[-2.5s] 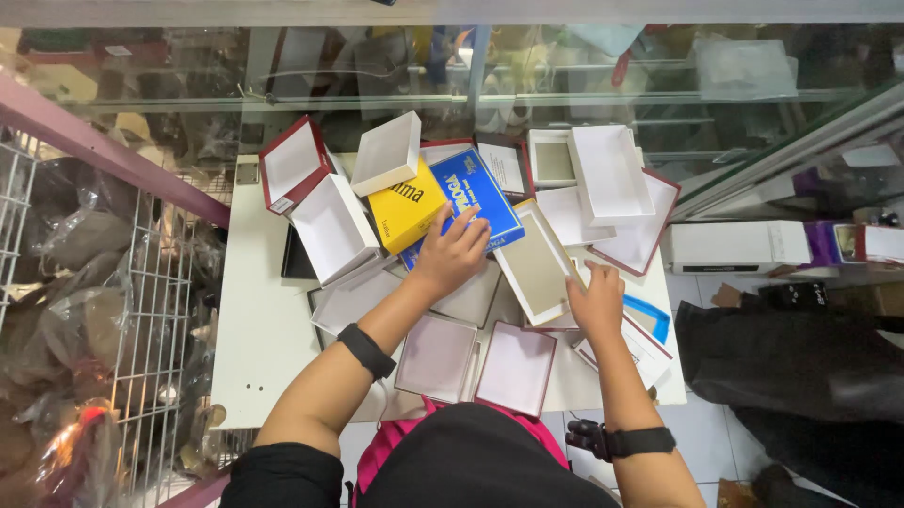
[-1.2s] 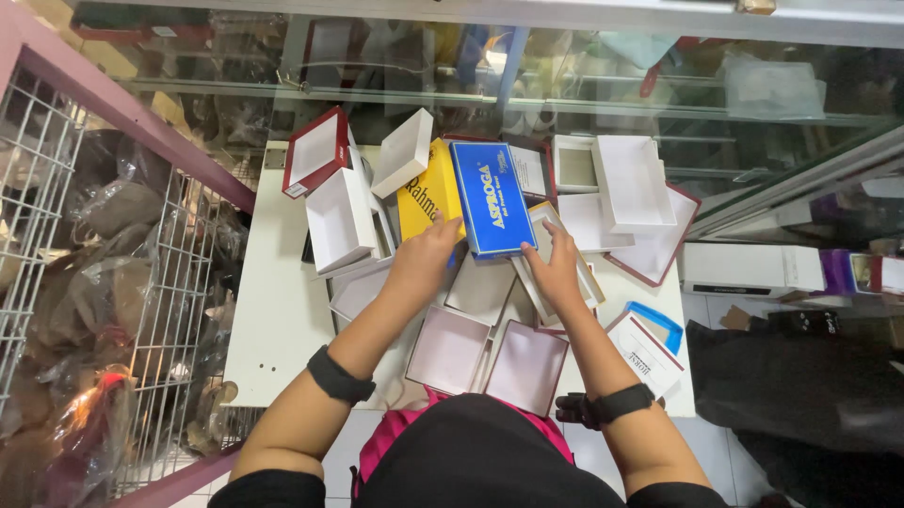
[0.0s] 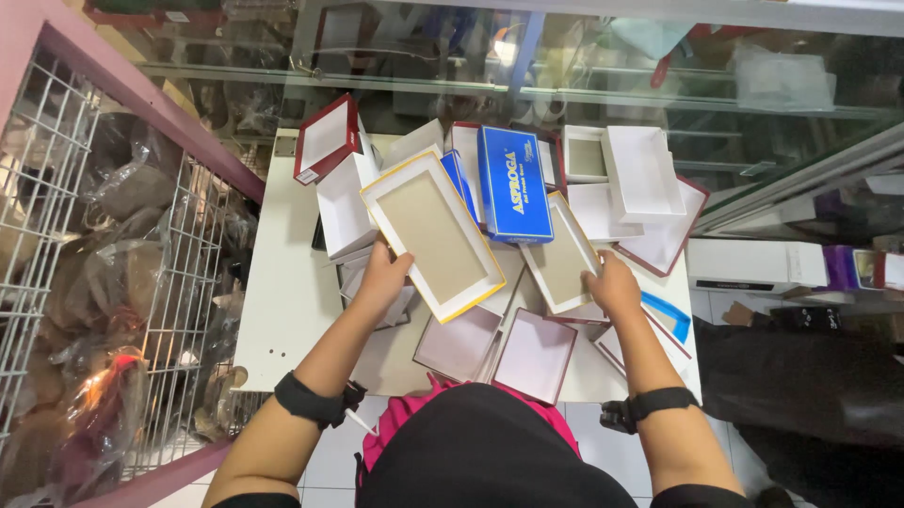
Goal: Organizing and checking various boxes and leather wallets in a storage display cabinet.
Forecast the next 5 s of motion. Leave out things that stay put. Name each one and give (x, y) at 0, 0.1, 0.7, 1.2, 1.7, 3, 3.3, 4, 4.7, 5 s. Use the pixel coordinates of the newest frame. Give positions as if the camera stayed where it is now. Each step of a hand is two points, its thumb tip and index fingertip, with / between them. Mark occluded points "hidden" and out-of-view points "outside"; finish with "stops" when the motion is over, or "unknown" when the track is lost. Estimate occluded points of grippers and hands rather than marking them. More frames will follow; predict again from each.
yellow Rahma box lid: (432, 236) (430, 241) (441, 264) (442, 272) (375, 287) (347, 296) (346, 286) (290, 295) (315, 273) (325, 274)
yellow Rahma box lid: (561, 254) (565, 258) (572, 231) (573, 221) (628, 224) (560, 261) (558, 266) stops
blue ASPROGA box lid: (458, 183) (458, 183) (458, 183) (458, 183) (458, 183) (458, 183) (458, 183) (416, 200) (453, 272) (450, 282)
left hand: (411, 252)/(401, 227) (410, 252)/(400, 231) (414, 260)/(414, 240) (415, 275)/(409, 250) (362, 302)/(351, 280) (323, 298)/(325, 272) (320, 290)/(325, 260) (264, 303)/(265, 279) (292, 279)/(293, 261) (301, 278)/(302, 260)
right hand: (585, 270)/(601, 252) (601, 274)/(607, 261) (609, 273)/(607, 270) (610, 263)/(619, 244) (647, 264)/(669, 238) (594, 279)/(602, 277) (586, 280)/(601, 260) (486, 251)/(485, 248) (500, 335)/(502, 319) (485, 364)/(477, 339)

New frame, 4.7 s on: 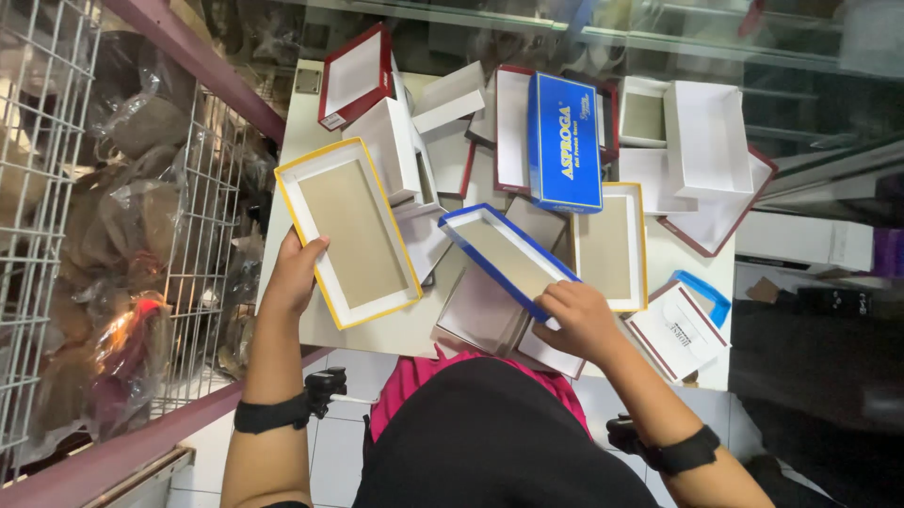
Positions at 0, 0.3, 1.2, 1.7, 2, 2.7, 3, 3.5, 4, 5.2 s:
yellow Rahma box lid: (347, 233) (359, 234) (372, 259) (395, 274) (398, 271) (385, 275) (378, 289) (380, 283) (382, 273) (459, 291)
blue ASPROGA box lid: (565, 143) (565, 143) (559, 143) (605, 124) (637, 142) (607, 134) (565, 148) (560, 146) stops
left hand: (324, 239)/(325, 218) (333, 238)/(334, 217) (348, 253)/(348, 227) (377, 270)/(378, 242) (377, 266)/(379, 238) (365, 269)/(367, 243) (362, 286)/(362, 255) (362, 280)/(364, 250) (363, 273)/(362, 242) (433, 291)/(434, 246)
right hand: (540, 319)/(545, 304) (519, 344)/(513, 319) (570, 242)/(594, 200) (612, 195)/(626, 167) (657, 200)/(660, 186) (618, 210)/(635, 181) (586, 218)/(579, 190) (578, 231)/(573, 192) (595, 261)/(598, 248) (618, 259)/(624, 244)

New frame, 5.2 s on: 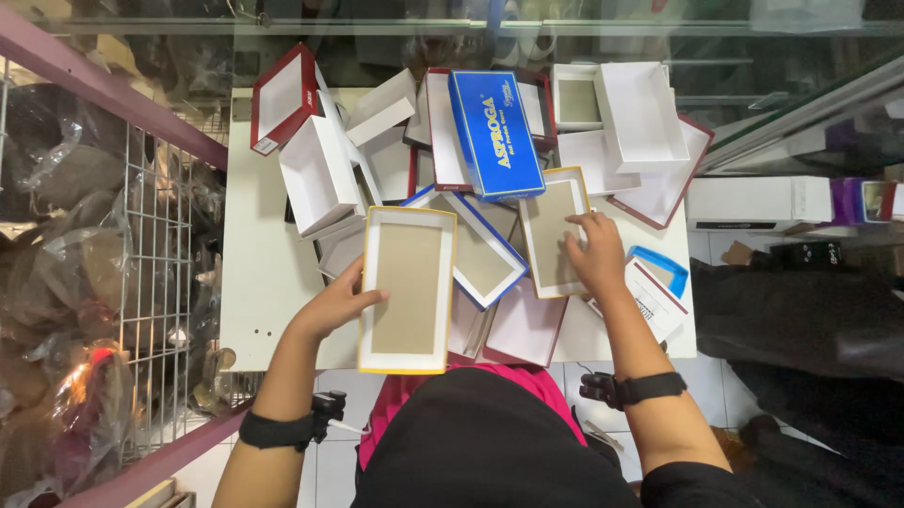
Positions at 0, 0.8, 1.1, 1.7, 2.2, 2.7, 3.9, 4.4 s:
yellow Rahma box lid: (407, 291) (468, 263) (448, 282) stops
long white box base: (643, 117) (646, 112) (648, 110) (439, 167) (380, 171) (426, 232) (440, 248) (426, 247)
left hand: (386, 296)/(382, 251) (444, 264)/(418, 226) (432, 260)/(407, 230) (408, 226)/(406, 187) (369, 222)/(354, 179) (371, 255)/(398, 235) (382, 276)/(377, 237) (389, 254)/(387, 217)
right hand: (566, 236)/(569, 220) (629, 182)/(647, 175) (628, 189)/(645, 181) (492, 259)/(500, 244) (461, 257)/(465, 226) (467, 228)/(468, 186) (472, 235)/(476, 213) (480, 225)/(466, 227)

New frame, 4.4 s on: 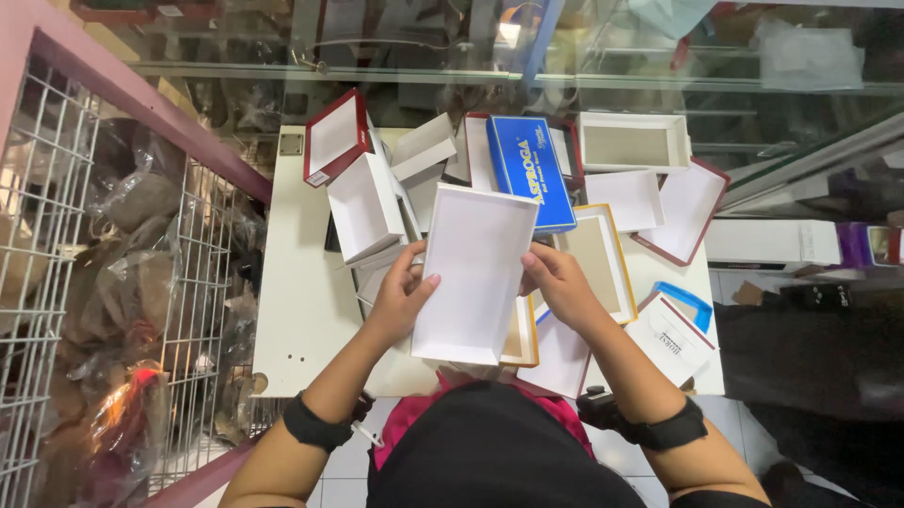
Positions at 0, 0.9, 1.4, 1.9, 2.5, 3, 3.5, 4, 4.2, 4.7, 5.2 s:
long white box base: (475, 275) (429, 238) (395, 232) (368, 241) (375, 234) (341, 227) (380, 213) (386, 214) (390, 210) (435, 251) (428, 247)
long black leather wallet: hidden outside outside outside outside (394, 201) (369, 215) (380, 216) (389, 211) (439, 248) (433, 243)
left hand: (439, 281)/(436, 246) (393, 244)/(388, 221) (356, 240)/(353, 220) (332, 256)/(327, 225) (346, 259)/(327, 218) (333, 239)/(315, 223) (356, 237)/(351, 218) (392, 235)/(360, 212) (402, 236)/(366, 209) (408, 248)/(407, 222) (405, 246)/(403, 223)
right hand: (526, 255)/(509, 258) (605, 166)/(600, 164) (482, 20)/outside outside outside (478, 167)/(467, 171) (428, 221)/(437, 194) (435, 243)/(445, 201) (467, 225)/(470, 195) (654, 265)/(661, 239) (682, 266)/(690, 259)

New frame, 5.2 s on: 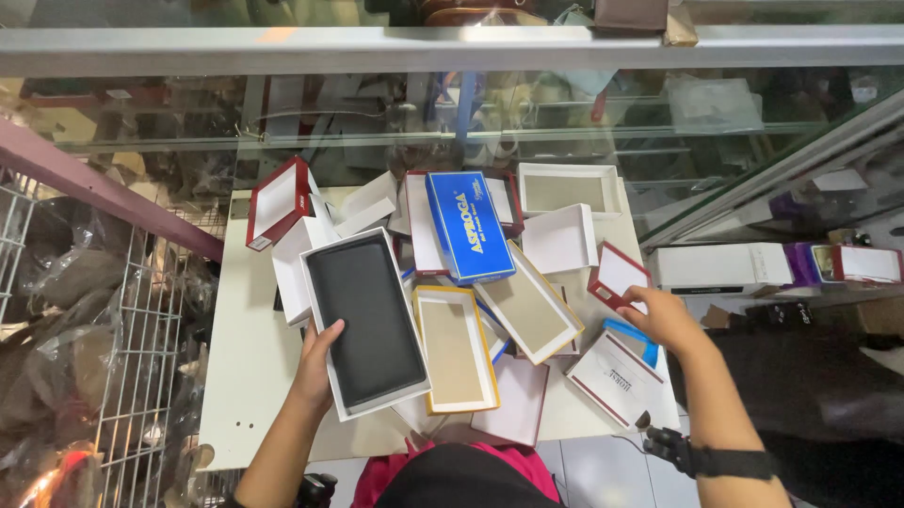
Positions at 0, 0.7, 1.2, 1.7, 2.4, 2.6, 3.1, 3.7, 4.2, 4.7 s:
long white box base: (364, 323) (417, 331) (368, 394) (422, 369) (424, 374) (425, 367) (421, 321) (405, 316) (432, 312) (571, 425)
long black leather wallet: (364, 320) (413, 334) hidden hidden hidden hidden hidden hidden hidden hidden
white and maroon HORSE box lid: (620, 278) (510, 357) (412, 377) (420, 369) (419, 377) (422, 367) (408, 325) (393, 321) (428, 315) (585, 434)
left hand: (338, 326)/(340, 300) (375, 309)/(374, 294) (370, 349)/(399, 310) (404, 370)/(399, 312) (389, 351)/(396, 309) (363, 334)/(403, 305) (400, 361)/(379, 286) (383, 322)/(387, 294) (393, 311)/(407, 294) (508, 363)/(518, 336)
right hand: (623, 315)/(630, 307) (550, 258)/(531, 248) (422, 277)/(427, 268) (428, 268)/(424, 267) (426, 270)/(427, 269) (427, 264)/(431, 265) (443, 253)/(450, 237) (430, 288)/(424, 288) (483, 366)/(481, 328) (658, 453)/(631, 415)

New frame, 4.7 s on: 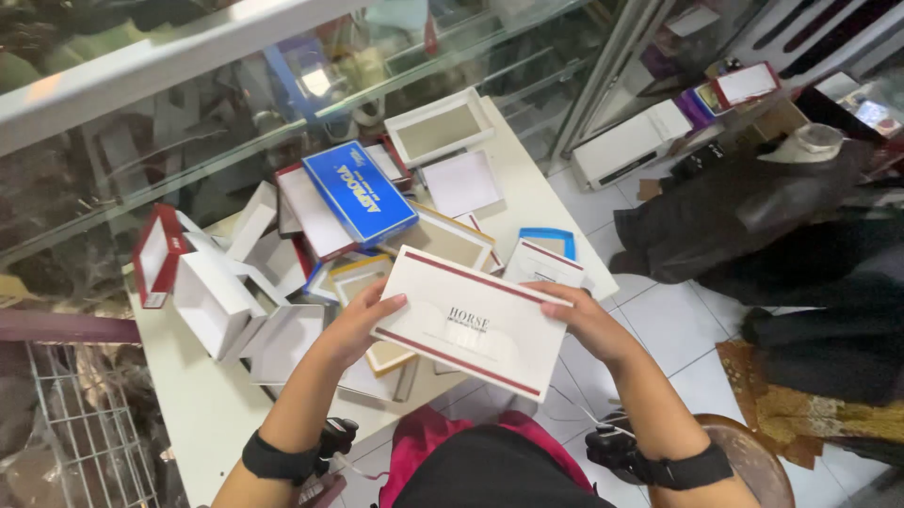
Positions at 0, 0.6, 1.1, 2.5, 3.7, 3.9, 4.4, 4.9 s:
long white box base: (473, 323) (635, 249) (655, 153) outside outside outside outside outside
white and maroon HORSE box lid: (473, 322) (635, 247) (656, 150) outside outside outside outside outside
left hand: (396, 297)/(405, 271) (555, 232)/(563, 226) (579, 126)/(566, 112) outside outside outside outside outside
right hand: (543, 309)/(522, 292) (726, 252)/(718, 216) (746, 202)/(737, 123) outside outside outside outside outside

